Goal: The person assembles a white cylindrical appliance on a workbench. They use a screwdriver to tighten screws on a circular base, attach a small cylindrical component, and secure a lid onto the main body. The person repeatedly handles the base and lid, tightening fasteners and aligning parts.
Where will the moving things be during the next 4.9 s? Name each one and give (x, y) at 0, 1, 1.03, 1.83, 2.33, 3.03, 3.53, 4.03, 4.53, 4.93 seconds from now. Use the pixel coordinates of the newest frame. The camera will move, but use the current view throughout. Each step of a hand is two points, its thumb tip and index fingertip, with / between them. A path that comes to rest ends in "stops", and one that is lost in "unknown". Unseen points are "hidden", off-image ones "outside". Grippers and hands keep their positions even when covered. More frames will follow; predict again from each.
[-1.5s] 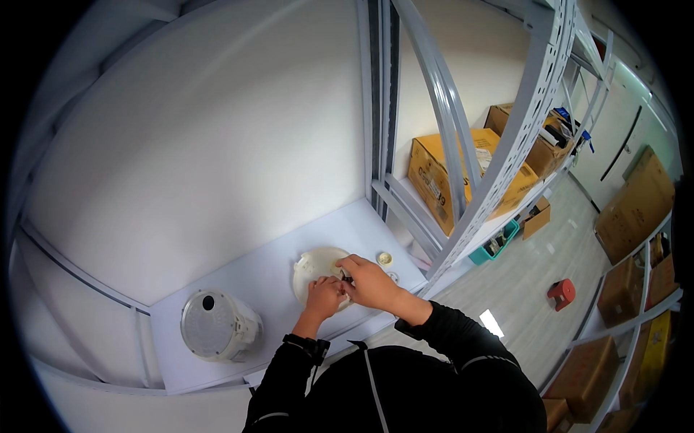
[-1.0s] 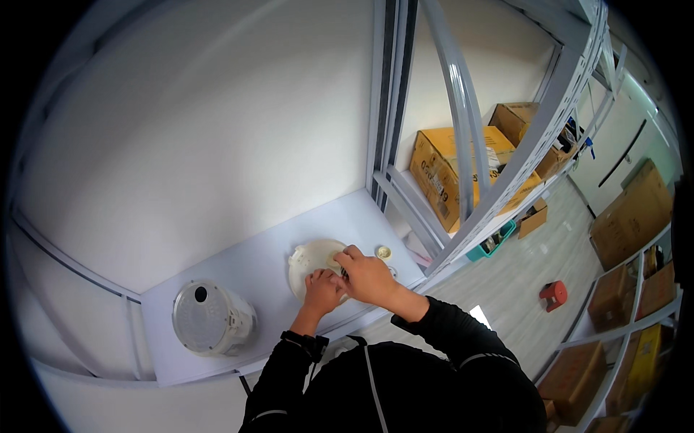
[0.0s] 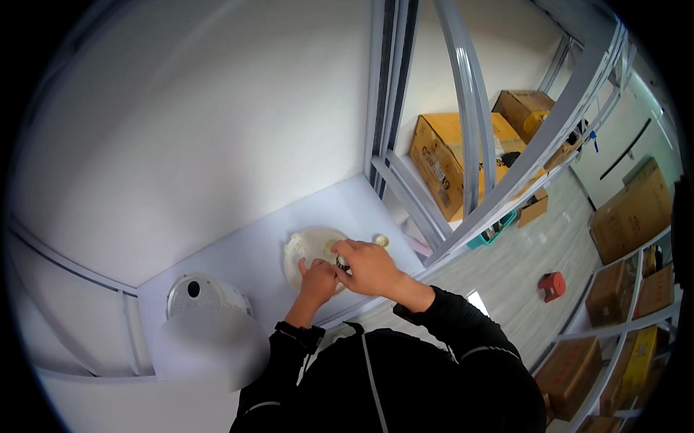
red, white and black screwdriver: (343, 263) (440, 264) (440, 265) (386, 260) (349, 267) (340, 275) stops
round white plastic lid: (314, 257) (315, 263) (315, 263) (313, 261) (308, 273) (277, 319) (274, 371) (243, 376) (249, 368) (306, 345)
curved white plastic handle: hidden hidden hidden hidden hidden (300, 314) (302, 361) (313, 376) (336, 359) (370, 342)
left hand: (340, 277)/(337, 275) (377, 266)/(383, 263) (377, 266)/(383, 263) (336, 290)/(339, 269) (317, 300)/(314, 289) (283, 359)/(270, 355) (308, 400)/(287, 381) (285, 405)/(273, 396) (272, 400)/(252, 382) (315, 379)/(305, 358)
right hand: (338, 269)/(336, 250) (439, 270)/(450, 255) (440, 270)/(450, 255) (389, 268)/(401, 260) (357, 287)/(352, 271) (311, 296)/(310, 286) (282, 375)/(294, 327) (300, 368)/(312, 324) (325, 347)/(325, 326) (359, 321)/(361, 307)

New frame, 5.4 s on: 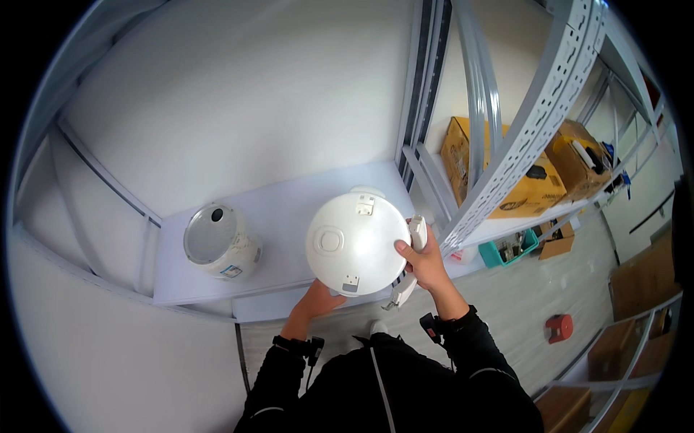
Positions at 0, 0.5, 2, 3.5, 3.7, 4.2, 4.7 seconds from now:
red, white and black screwdriver: hidden hidden (313, 237) (323, 228) (333, 219) (324, 224) (260, 246)
round white plastic lid: (358, 242) (379, 216) (347, 215) stops
curved white plastic handle: (413, 263) (433, 231) (375, 221) (381, 209) stops
left hand: (352, 289)/(352, 264) (361, 253)/(353, 238) (330, 257)/(312, 240) (333, 236)/(318, 230) (343, 230)/(330, 220) (339, 238)/(324, 226) (279, 253)/(269, 244)
right hand: (396, 240)/(405, 223) (416, 211)/(422, 200) (372, 220)/(379, 200) (380, 234)/(382, 218) (368, 235)/(367, 220) (340, 263)/(326, 230) (288, 259)/(285, 238)

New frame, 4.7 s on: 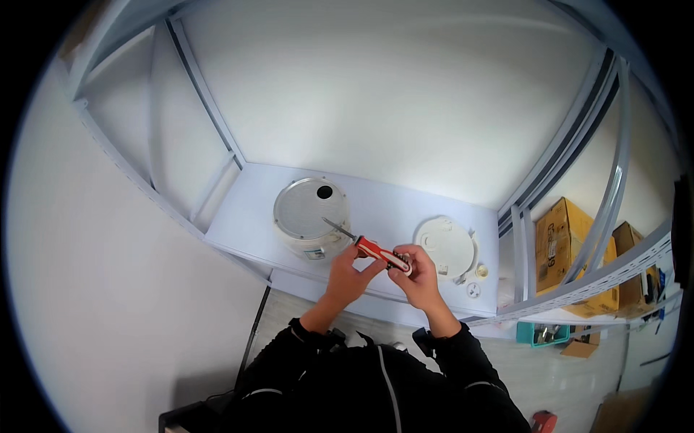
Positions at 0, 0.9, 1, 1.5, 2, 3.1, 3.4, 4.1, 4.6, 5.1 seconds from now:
red, white and black screwdriver: (372, 249) (337, 235) (331, 232) (329, 225) (325, 221) (302, 209) (301, 214) (299, 216) (299, 209) (293, 212)
left hand: (383, 262)/(376, 248) (314, 244)/(314, 238) (315, 245)/(315, 238) (321, 247)/(320, 239) (321, 247)/(320, 240) (320, 248)/(317, 242) (320, 246)/(317, 240) (320, 247)/(320, 236) stops
right hand: (390, 272)/(396, 251) (341, 239)/(360, 220) (331, 237)/(350, 217) (327, 227)/(345, 208) (322, 225)/(337, 202) (299, 222)/(302, 186) (304, 223)/(299, 191) (301, 221)/(299, 193) (294, 221)/(295, 191) (298, 215)/(296, 190)

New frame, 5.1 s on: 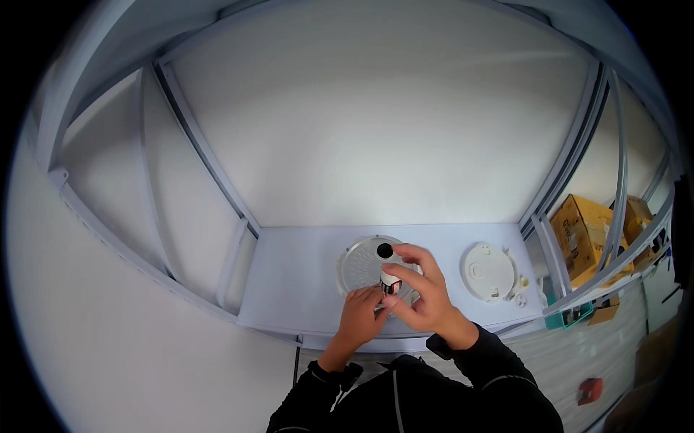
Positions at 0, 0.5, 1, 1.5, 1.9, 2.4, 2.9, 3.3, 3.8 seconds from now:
right hand: (392, 289)/(390, 265) (397, 286)/(397, 260) (400, 281)/(401, 255) (401, 285)/(400, 258) (403, 285)/(397, 267) (400, 286)/(399, 265) (402, 283)/(402, 258) (402, 286)/(400, 257) (393, 287)/(398, 251)

